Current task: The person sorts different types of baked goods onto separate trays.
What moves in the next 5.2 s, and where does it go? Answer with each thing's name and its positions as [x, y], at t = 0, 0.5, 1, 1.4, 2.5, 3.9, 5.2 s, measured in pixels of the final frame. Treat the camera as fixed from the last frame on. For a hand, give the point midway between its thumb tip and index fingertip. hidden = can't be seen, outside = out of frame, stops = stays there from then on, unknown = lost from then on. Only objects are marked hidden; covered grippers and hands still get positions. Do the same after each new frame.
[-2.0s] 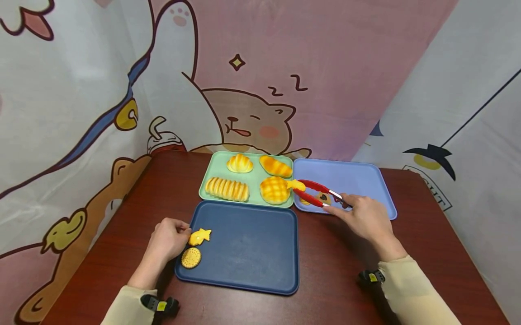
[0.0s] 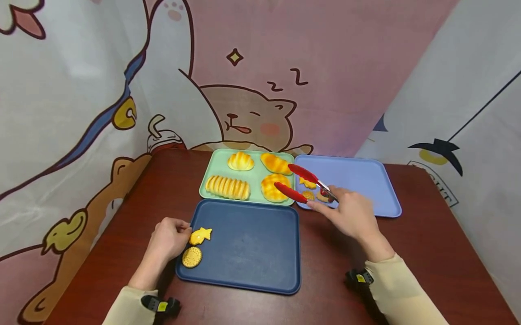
red-tipped tongs: [314, 190] [267, 213] [240, 231] [234, 233] [247, 225] [294, 203] [342, 182]
yellow fish-shaped cookie: [200, 236] [200, 236] [200, 236] [200, 236] [218, 230] [261, 201] [313, 176]
right hand: [325, 197] [280, 219] [252, 236] [248, 239] [263, 234] [309, 207] [359, 187]

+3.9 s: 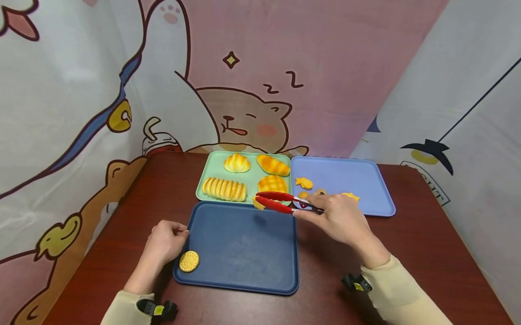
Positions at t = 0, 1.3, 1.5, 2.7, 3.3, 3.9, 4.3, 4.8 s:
red-tipped tongs: [291, 204] [338, 182] [340, 182] [351, 185] [360, 187] [352, 185] [340, 187] [324, 191]
yellow fish-shaped cookie: [259, 202] [309, 176] [312, 176] [324, 179] [328, 181] stops
right hand: [306, 207] [355, 187] [357, 187] [370, 191] [376, 192] [366, 193] [356, 193] [340, 196]

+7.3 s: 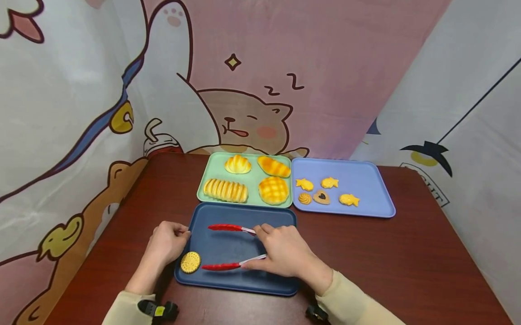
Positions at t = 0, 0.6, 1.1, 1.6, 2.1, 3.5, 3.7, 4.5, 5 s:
red-tipped tongs: [241, 246] [227, 254] [221, 259] [222, 259] [225, 259] [267, 220] [272, 217] [296, 205] [307, 201]
round yellow cracker: [190, 262] [190, 262] [190, 262] [191, 263] [194, 263] [234, 216] [239, 212] [264, 196] [275, 190]
right hand: [254, 248] [239, 256] [235, 259] [235, 262] [238, 261] [281, 230] [287, 229] [308, 210] [320, 205]

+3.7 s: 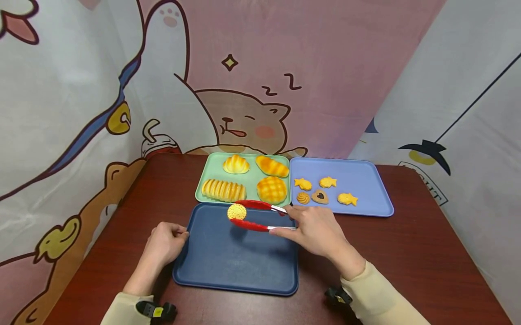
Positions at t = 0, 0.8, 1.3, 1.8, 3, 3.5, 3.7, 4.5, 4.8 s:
red-tipped tongs: [269, 218] [293, 205] [305, 201] [318, 197] [346, 190] [357, 191] [362, 191] [371, 193] [374, 194]
round yellow cracker: [237, 212] [262, 196] [274, 190] [287, 186] [319, 177] [329, 177] [334, 177] [346, 179] [348, 181]
right hand: [285, 229] [306, 210] [317, 204] [332, 202] [362, 195] [372, 195] [376, 196] [389, 199] [391, 200]

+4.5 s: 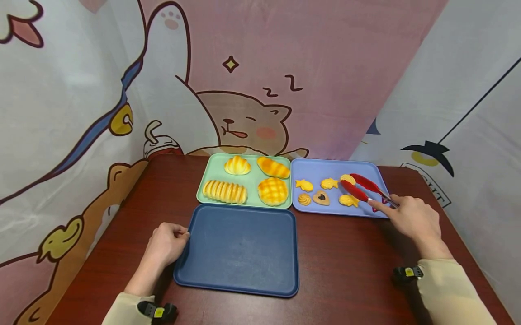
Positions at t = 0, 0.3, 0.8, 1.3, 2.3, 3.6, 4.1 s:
red-tipped tongs: [373, 194] [376, 196] [377, 196] [377, 196] [353, 211] [341, 242] [343, 243]
right hand: [391, 201] [393, 201] [395, 202] [395, 202] [366, 220] [357, 250] [360, 250]

